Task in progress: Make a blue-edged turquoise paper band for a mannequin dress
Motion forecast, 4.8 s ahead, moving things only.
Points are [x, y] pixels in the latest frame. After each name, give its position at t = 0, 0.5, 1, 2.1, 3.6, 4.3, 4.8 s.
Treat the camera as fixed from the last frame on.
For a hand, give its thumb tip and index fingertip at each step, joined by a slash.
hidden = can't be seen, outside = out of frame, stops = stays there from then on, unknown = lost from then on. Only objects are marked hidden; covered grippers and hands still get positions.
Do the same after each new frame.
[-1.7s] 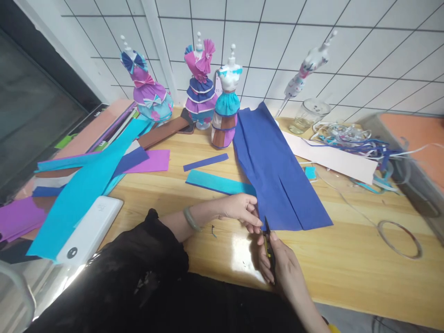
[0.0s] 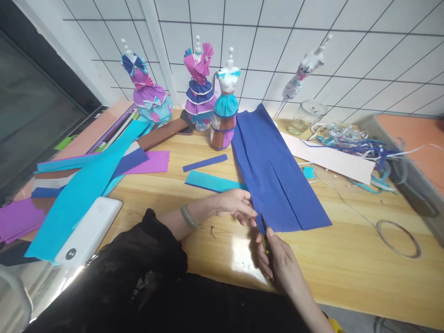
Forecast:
black and yellow thread snips: [266, 239] [265, 234] [263, 233] [263, 226] [261, 219] [259, 214] [258, 214]
left hand: [261, 218]/[258, 212] [262, 220]/[258, 215] [262, 221]/[259, 216] [258, 211]/[255, 205] [257, 205]/[254, 201] stops
right hand: [268, 228]/[256, 241] [266, 224]/[254, 241] [264, 223]/[258, 248] [262, 218]/[254, 236] [259, 211]/[255, 227] [257, 206]/[253, 221] [257, 206]/[254, 220]

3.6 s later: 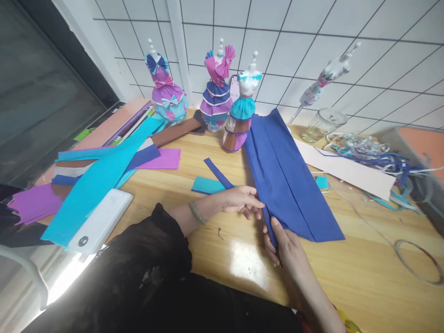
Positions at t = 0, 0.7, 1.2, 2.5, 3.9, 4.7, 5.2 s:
black and yellow thread snips: [271, 226] [269, 220] [269, 219] [267, 215] [266, 211] [265, 205] [265, 204]
left hand: [268, 210]/[264, 206] [266, 211]/[263, 205] [265, 211]/[262, 206] [264, 205]/[258, 197] [263, 203]/[261, 197] [262, 198]/[260, 193] [262, 198]/[259, 192]
right hand: [270, 217]/[264, 233] [269, 211]/[263, 226] [268, 212]/[264, 225] [266, 207]/[263, 221] [266, 204]/[262, 219] [265, 199]/[261, 214] [265, 200]/[261, 215]

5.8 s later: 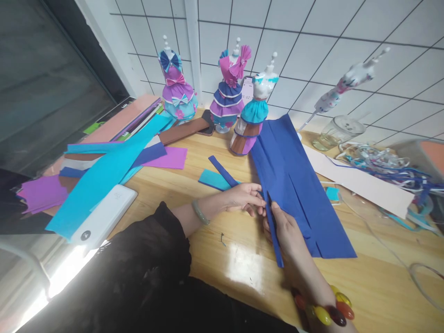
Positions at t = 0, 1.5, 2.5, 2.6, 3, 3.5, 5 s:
large dark blue paper sheet: [296, 188] [296, 200] [306, 220] stops
black and yellow thread snips: [271, 207] [361, 242] [301, 253] [300, 257] [292, 268] [286, 263] [288, 268]
left hand: [270, 206]/[269, 201] [270, 212]/[269, 200] [281, 222]/[274, 212] [281, 222]/[273, 211] [284, 221]/[272, 219] [281, 225]/[272, 216] [280, 225]/[271, 219]
right hand: [273, 203]/[265, 218] [342, 244]/[347, 254] [307, 250]/[286, 249] [303, 251]/[283, 249] [295, 253]/[279, 269] [288, 249]/[274, 260] [292, 253]/[275, 259]

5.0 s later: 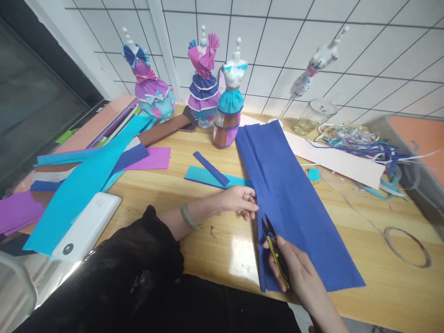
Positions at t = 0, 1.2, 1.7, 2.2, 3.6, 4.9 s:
black and yellow thread snips: [275, 250] [274, 252] [273, 249] [269, 240] [265, 229] [264, 227]
right hand: [277, 235]/[263, 244] [275, 237]/[262, 248] [275, 236]/[261, 248] [272, 227]/[257, 235] [269, 220]/[259, 234] [265, 214]/[259, 232]

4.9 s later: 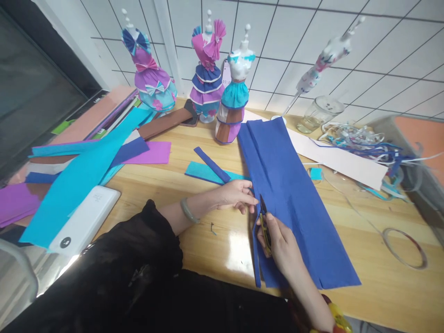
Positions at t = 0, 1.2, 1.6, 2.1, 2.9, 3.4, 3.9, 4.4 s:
black and yellow thread snips: [265, 225] [264, 223] [264, 221] [263, 216] [264, 217] [262, 205] stops
left hand: [262, 205]/[257, 198] [262, 196]/[257, 194] [260, 199]/[256, 194] [260, 200]/[256, 193] [257, 193]/[251, 187] [257, 196]/[251, 188] [257, 194]/[253, 188] [256, 192]/[252, 185]
right hand: [267, 212]/[259, 230] [266, 212]/[261, 232] [265, 208]/[262, 232] [263, 205]/[262, 226] [263, 207]/[264, 227] [261, 199]/[260, 217] stops

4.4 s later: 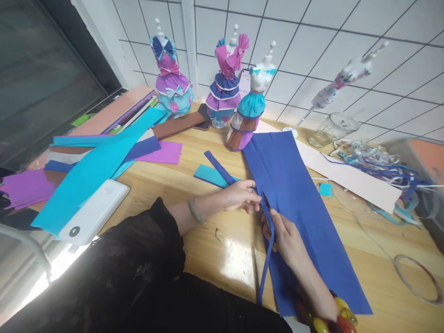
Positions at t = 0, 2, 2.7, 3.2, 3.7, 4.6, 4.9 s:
black and yellow thread snips: [269, 214] [267, 204] [266, 204] [267, 202] [266, 200] [305, 239] [361, 239]
right hand: [270, 208]/[265, 225] [268, 201]/[264, 219] [267, 201]/[264, 218] [269, 200]/[262, 217] [265, 197]/[262, 214] [306, 232]/[300, 254] [343, 240]/[345, 246]

